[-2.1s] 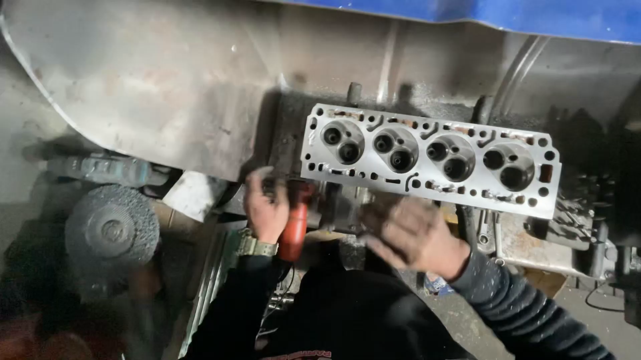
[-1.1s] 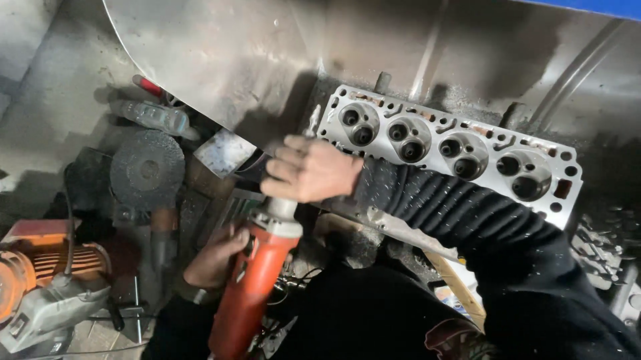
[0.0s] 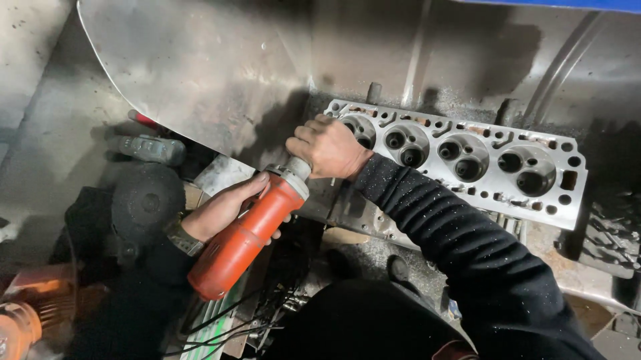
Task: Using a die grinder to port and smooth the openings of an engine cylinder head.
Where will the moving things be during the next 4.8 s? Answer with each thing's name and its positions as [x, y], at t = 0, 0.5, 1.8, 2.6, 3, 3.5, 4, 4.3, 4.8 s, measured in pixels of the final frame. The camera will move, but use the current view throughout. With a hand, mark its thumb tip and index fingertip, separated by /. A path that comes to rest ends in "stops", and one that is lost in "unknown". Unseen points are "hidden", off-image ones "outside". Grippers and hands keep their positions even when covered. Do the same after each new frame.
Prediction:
left hand: [263, 177]/[279, 194] [260, 177]/[264, 201] [256, 180]/[263, 205] [260, 175]/[264, 204] [261, 180]/[279, 207] [259, 177]/[269, 205] [259, 181]/[269, 206] [264, 185]/[283, 208] [270, 186]/[288, 212]

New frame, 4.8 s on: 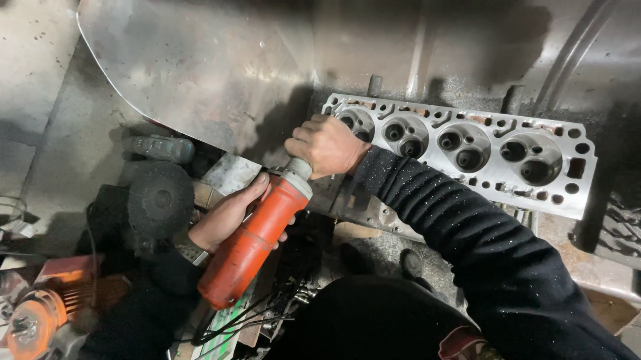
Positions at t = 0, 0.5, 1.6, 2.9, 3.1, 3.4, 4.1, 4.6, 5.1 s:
left hand: [272, 183]/[290, 208] [259, 170]/[277, 198] [266, 180]/[284, 205] [271, 177]/[289, 207] [272, 176]/[288, 208] [274, 175]/[290, 205] [268, 174]/[286, 201] [272, 175]/[290, 204] [257, 171]/[262, 200]

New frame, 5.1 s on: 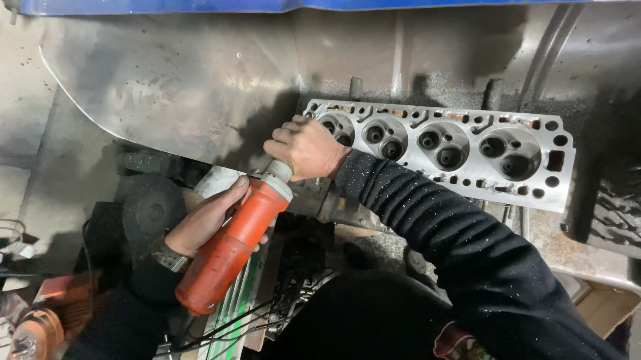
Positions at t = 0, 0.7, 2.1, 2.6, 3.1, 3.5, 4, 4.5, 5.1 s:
orange-red electric die grinder: [245, 228] [253, 237] [248, 225] [244, 229] [247, 227] [255, 231] [268, 234] [274, 239] [279, 237]
left hand: [240, 179]/[248, 208] [244, 185]/[268, 210] [241, 177]/[248, 207] [250, 184]/[268, 218] [242, 178]/[250, 208] [246, 186]/[269, 209] [257, 185]/[276, 211] [266, 187]/[292, 210] [269, 188]/[296, 210]
right hand: [267, 158]/[278, 153] [267, 170]/[277, 157] [271, 158]/[285, 152] [270, 160]/[282, 154] [270, 160]/[283, 153] [273, 175]/[281, 155] [282, 167]/[289, 156] [285, 170]/[288, 156] [288, 171]/[291, 155]

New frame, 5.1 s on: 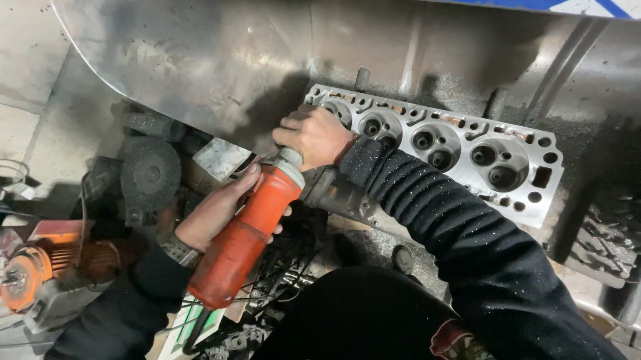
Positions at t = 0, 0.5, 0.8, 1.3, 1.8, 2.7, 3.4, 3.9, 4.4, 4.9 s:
orange-red electric die grinder: [258, 218] [256, 219] [256, 217] [249, 214] [251, 210] [250, 208] [244, 211] [240, 207] stops
left hand: [251, 168]/[278, 193] [248, 166]/[279, 192] [249, 166]/[277, 192] [246, 161]/[272, 186] [253, 158]/[276, 184] [251, 156]/[274, 184] [265, 161]/[281, 190] [255, 164]/[267, 188] [259, 161]/[269, 188] [242, 160]/[252, 190]

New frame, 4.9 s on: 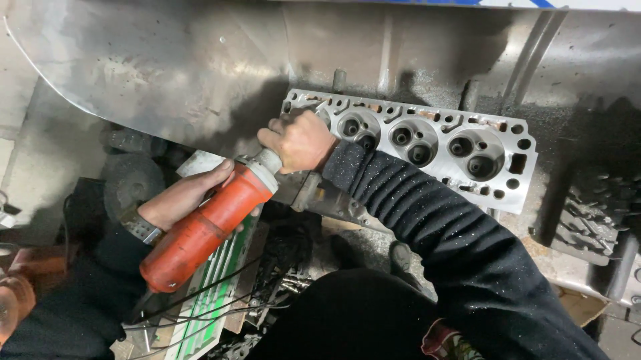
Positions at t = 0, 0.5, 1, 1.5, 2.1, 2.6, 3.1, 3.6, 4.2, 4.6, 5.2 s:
orange-red electric die grinder: [222, 210] [234, 213] [234, 215] [235, 215] [224, 213] [237, 216] [243, 221] [247, 223] [243, 229] [248, 224] [254, 227]
left hand: [225, 163]/[238, 192] [231, 164]/[240, 194] [249, 166]/[264, 192] [232, 165]/[246, 194] [252, 160]/[261, 193] [252, 165]/[266, 179] [216, 194]/[234, 185] [239, 199]/[255, 191] [247, 197]/[264, 197] [254, 188]/[267, 191] [256, 193]/[271, 191]
right hand: [263, 149]/[273, 141] [261, 156]/[272, 139] [261, 158]/[268, 139] [261, 159]/[268, 139] [261, 161]/[267, 134] [263, 156]/[268, 138] [263, 151]/[270, 141] [257, 147]/[269, 145] [256, 159]/[266, 149] [273, 162]/[277, 150] [275, 162]/[273, 151]

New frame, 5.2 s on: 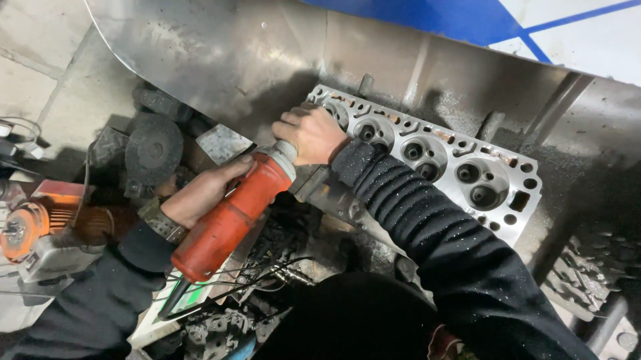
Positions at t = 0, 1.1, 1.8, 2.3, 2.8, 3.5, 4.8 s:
orange-red electric die grinder: [246, 202] [246, 201] [249, 192] [241, 191] [235, 189] [230, 185] [243, 187]
left hand: [253, 168]/[269, 170] [254, 164]/[271, 167] [260, 157]/[276, 164] [254, 152]/[265, 165] [245, 149]/[257, 160] [246, 143]/[257, 152] [255, 145]/[263, 160]
right hand: [278, 143]/[277, 132] [274, 141]/[282, 132] [282, 138]/[283, 125] [282, 142]/[287, 126] [279, 144]/[286, 123] [286, 138]/[289, 122] [292, 144]/[285, 120]

